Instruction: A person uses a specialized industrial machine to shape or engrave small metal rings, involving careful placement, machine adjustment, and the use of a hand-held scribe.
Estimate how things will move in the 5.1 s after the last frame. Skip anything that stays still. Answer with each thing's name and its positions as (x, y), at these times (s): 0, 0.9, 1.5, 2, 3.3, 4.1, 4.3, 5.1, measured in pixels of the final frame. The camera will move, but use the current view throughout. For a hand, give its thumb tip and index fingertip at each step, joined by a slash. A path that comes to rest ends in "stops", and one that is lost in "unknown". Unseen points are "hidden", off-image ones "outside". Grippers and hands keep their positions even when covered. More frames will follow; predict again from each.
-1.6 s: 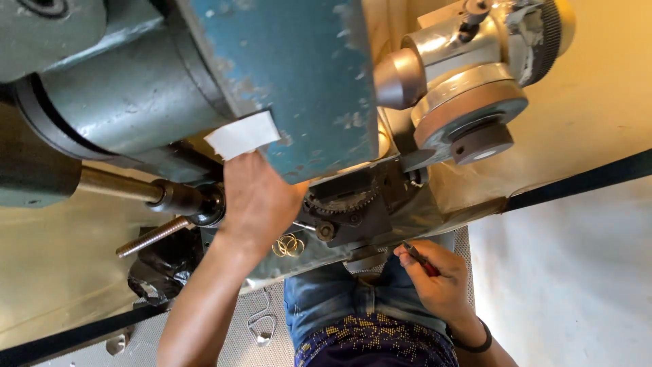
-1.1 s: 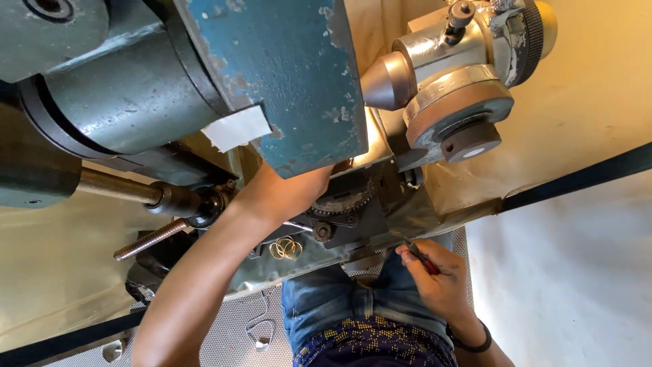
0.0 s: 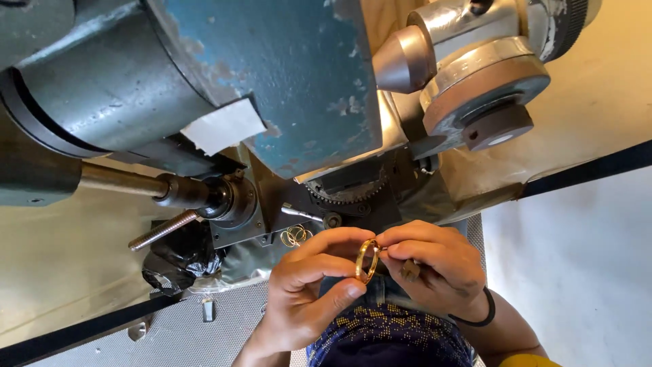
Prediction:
gold hoop ring: (367, 261) (380, 273) (365, 280) (366, 289) (367, 290) (358, 280) stops
small pliers with red and black handles: (412, 270) (418, 278) (409, 280) (388, 263) (403, 260) (394, 278) (394, 276) (383, 292)
left hand: (362, 285)/(364, 279) (367, 281)/(379, 247) (364, 261)/(365, 257) (360, 270)/(364, 270) (365, 270)/(367, 270) (358, 268)/(361, 262) (348, 261)/(352, 249) (364, 269)/(370, 274)
right hand: (385, 259)/(392, 252) (387, 261)/(401, 256) (396, 269)/(400, 253) (390, 253)/(392, 235) (377, 265)/(375, 274) (371, 270)/(370, 263) (376, 277)/(363, 273) (361, 277)/(373, 281)

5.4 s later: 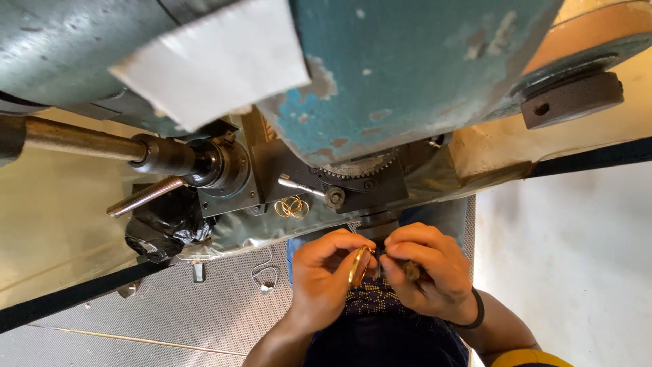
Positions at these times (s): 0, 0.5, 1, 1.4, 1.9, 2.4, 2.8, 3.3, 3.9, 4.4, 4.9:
gold hoop ring: (360, 266) (354, 272) (358, 272) (357, 265) (384, 266) (397, 246) (397, 244) hidden hidden hidden hidden
small pliers with red and black handles: (412, 271) (377, 250) (377, 248) (389, 263) (420, 248) (441, 230) (440, 214) (463, 136) (490, 147) stops
left hand: (367, 248)/(374, 249) (354, 250)/(362, 247) (354, 251)/(361, 246) (367, 254)/(372, 253) (383, 248)/(390, 247) (389, 265)/(388, 261) (402, 270)/(397, 268) (324, 91)/(324, 49) (354, 118)/(337, 62) (344, 91)/(327, 9) (325, 60)/(337, 44)
right hand: (385, 258)/(393, 248) (385, 238)/(380, 220) (385, 234)/(379, 221) (375, 249)/(370, 241) (396, 245)/(384, 234) (407, 231)/(399, 234) (421, 221)/(405, 214) (461, 147)/(472, 149) (450, 174)/(445, 152) (382, 69)/(379, 80) (366, 63)/(372, 85)

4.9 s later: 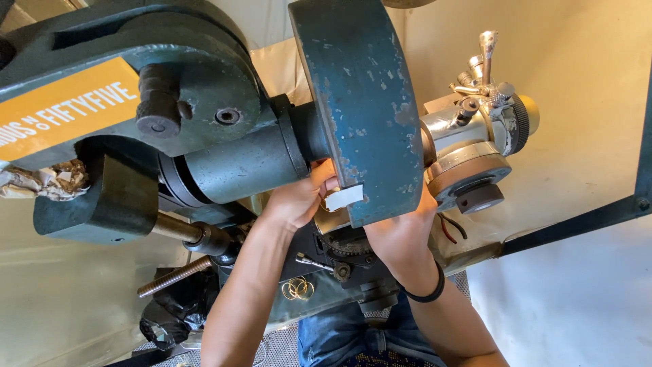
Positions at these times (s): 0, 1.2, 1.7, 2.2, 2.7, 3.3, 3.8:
gold hoop ring: hidden (352, 230) (367, 235) (366, 240) (373, 255) (379, 239) (383, 240)
left hand: (335, 169)/(342, 159) (352, 241)/(349, 237) (358, 251)/(347, 221) (354, 245)/(353, 221) (370, 260)/(370, 250) (383, 262)/(369, 216) (381, 255)/(380, 225)
right hand: (369, 176)/(373, 188) (351, 242)/(353, 234) (371, 255)/(365, 244) (382, 252)/(374, 243) (385, 257)/(380, 254) (392, 255)/(390, 247) (389, 262)/(389, 244)

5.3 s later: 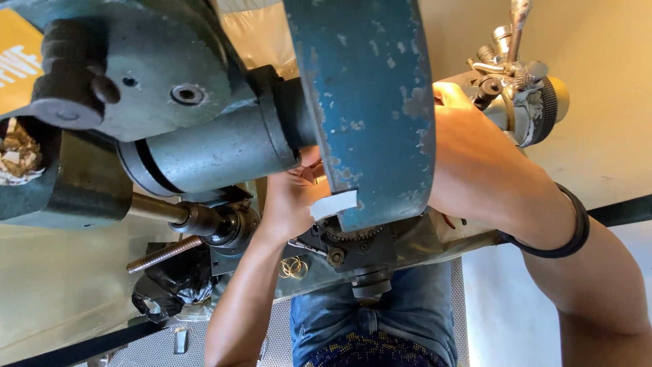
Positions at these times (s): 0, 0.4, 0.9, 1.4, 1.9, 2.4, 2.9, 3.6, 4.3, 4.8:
left hand: (359, 200)/(348, 146) (297, 142)/(343, 140) (315, 164)/(339, 143) (331, 183)/(335, 144) (333, 149)/(344, 139) (362, 144)/(361, 134) (351, 149)/(359, 148) (342, 147)/(352, 135) (363, 157)/(369, 150) (360, 144)/(360, 137)
right hand: (408, 138)/(406, 176) (426, 134)/(415, 172) (419, 137)/(414, 174) (415, 139)/(409, 175) (369, 161)/(376, 141) (351, 184)/(359, 169) (351, 176)/(353, 150) (343, 179)/(353, 155) (360, 180)/(367, 140) (345, 163)/(335, 150)

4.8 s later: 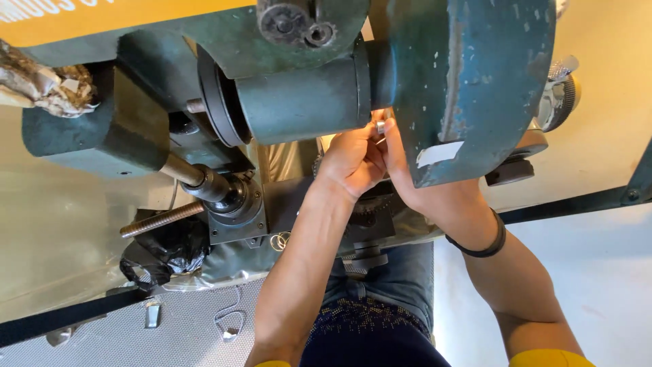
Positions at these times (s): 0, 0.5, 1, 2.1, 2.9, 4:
left hand: (383, 119)/(384, 111) (393, 148)/(388, 113) (405, 170)/(391, 146) (378, 147)/(378, 112) (381, 158)/(372, 119) (389, 164)/(398, 141)
right hand: (388, 129)/(380, 116) (413, 124)/(412, 106) (423, 127)/(422, 118) (432, 140)/(432, 141) (422, 136)/(445, 141) (432, 88)/(450, 101)

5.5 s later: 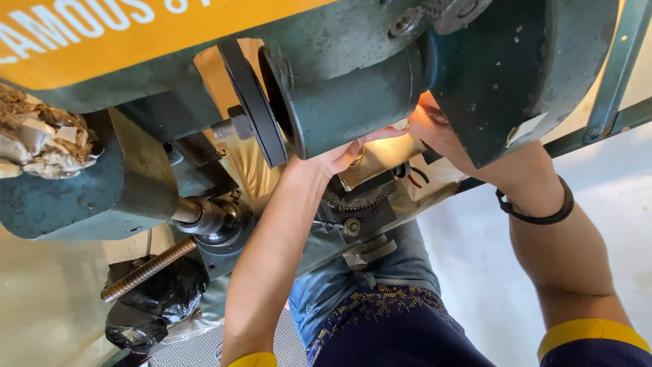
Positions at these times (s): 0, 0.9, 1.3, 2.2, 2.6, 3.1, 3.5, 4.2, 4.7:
knurled machine knob with yellow cap: (559, 56) (559, 56) (559, 56) (559, 56) (559, 56) (559, 56) (551, 60) (540, 61) (543, 60)
left hand: (390, 118)/(398, 101) (383, 132)/(368, 106) (399, 155)/(394, 125) (328, 132)/(333, 130) (371, 152)/(363, 111) (383, 153)/(378, 118) (388, 146)/(387, 110) (381, 145)/(377, 122) (384, 140)/(387, 118)
right hand: (412, 116)/(460, 120) (399, 136)/(421, 132) (410, 134)/(433, 182) (411, 142)/(419, 183) (453, 158)/(459, 150) (566, 143)/(557, 129) (571, 43)/(535, 34) (558, 42)/(522, 27) (567, 35)/(516, 31)

